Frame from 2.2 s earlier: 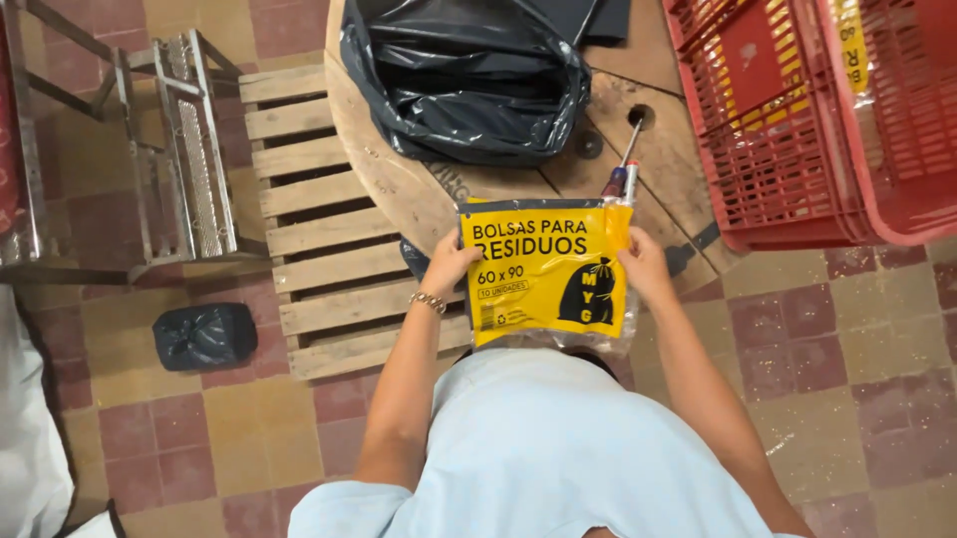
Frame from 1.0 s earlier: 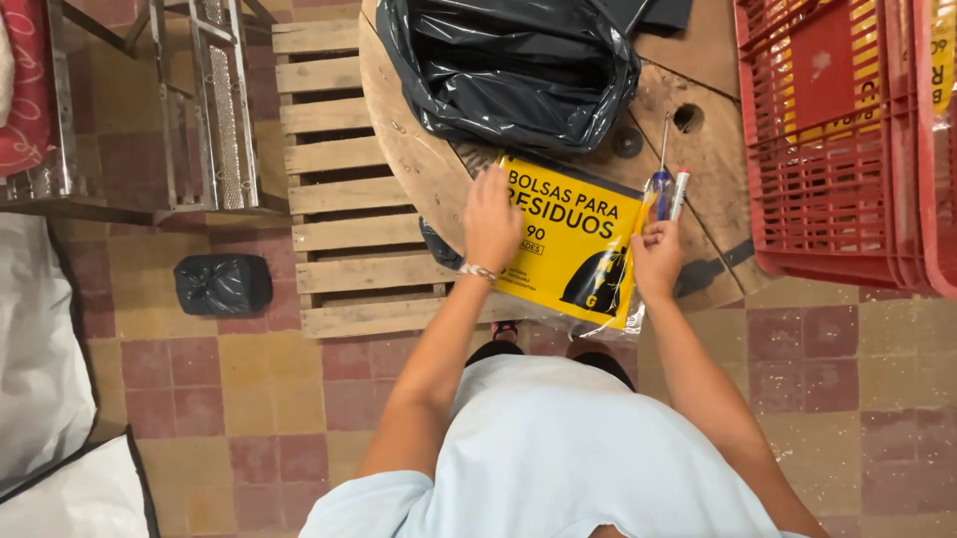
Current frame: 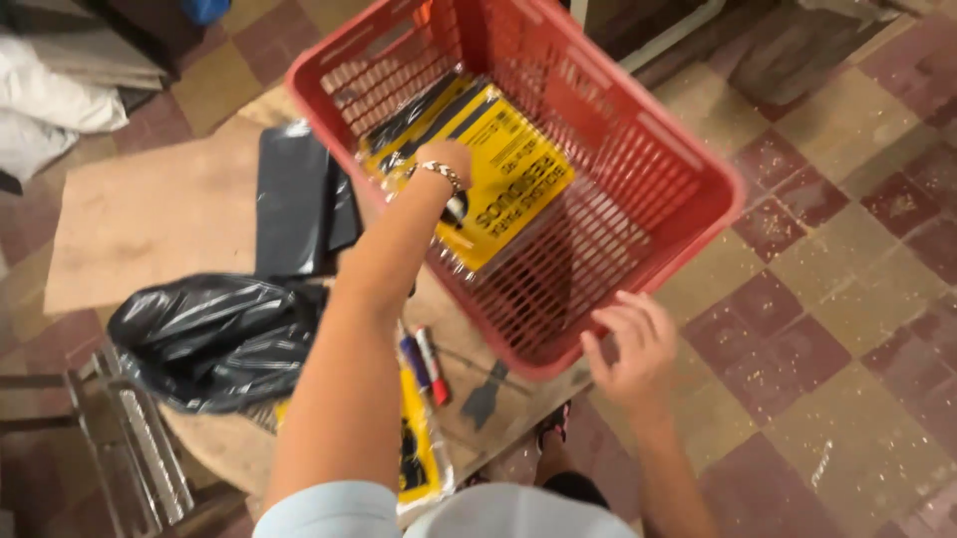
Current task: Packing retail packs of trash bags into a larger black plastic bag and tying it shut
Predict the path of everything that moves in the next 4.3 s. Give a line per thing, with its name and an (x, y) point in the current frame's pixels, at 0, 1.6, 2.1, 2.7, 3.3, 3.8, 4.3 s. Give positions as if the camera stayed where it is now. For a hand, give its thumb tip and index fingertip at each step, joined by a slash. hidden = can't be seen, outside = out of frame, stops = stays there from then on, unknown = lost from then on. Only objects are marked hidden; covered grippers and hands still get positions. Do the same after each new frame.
yellow pack of trash bags: (490, 179) (430, 309) (265, 529) (373, 441) (373, 443) (325, 438) (325, 438)
yellow pack of trash bags: (411, 123) (411, 123) (411, 123) (411, 123) (411, 123) (411, 123) (432, 154)
left hand: (464, 178)/(456, 172) (361, 377)/(361, 397) (258, 507)/(333, 472) (309, 471)/(303, 448) (302, 451)/(291, 447) (336, 308)/(314, 295) (498, 136)/(502, 128)
right hand: (585, 333)/(596, 314) (478, 345)/(473, 302) outside/(236, 510) (400, 425)/(417, 411) (386, 433)/(418, 420) (454, 434)/(457, 420) (578, 317)/(576, 312)

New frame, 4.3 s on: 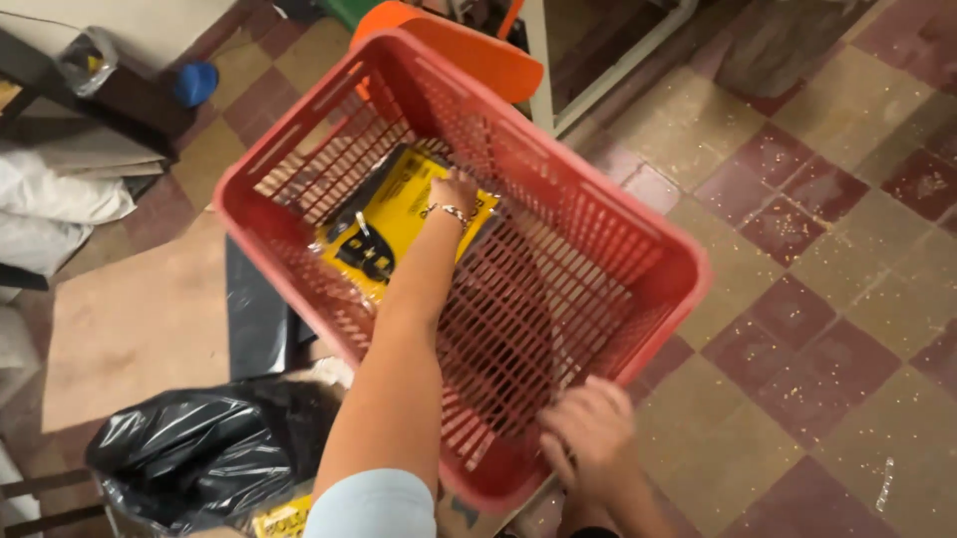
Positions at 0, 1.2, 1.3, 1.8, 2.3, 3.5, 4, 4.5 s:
yellow pack of trash bags: (401, 221) (332, 429) (304, 485) (366, 536) (372, 534) (400, 517) stops
yellow pack of trash bags: hidden hidden hidden hidden (289, 348) (403, 211) (412, 198) (421, 344)
left hand: (466, 195)/(470, 183) outside outside outside outside (387, 290)/(384, 283) (412, 250)/(405, 250) (370, 440)/(390, 426)
right hand: (541, 433)/(542, 421) (454, 497)/(485, 464) outside/(422, 524) outside outside (508, 471)/(516, 464) (504, 466)/(510, 460) (481, 394)/(506, 353)

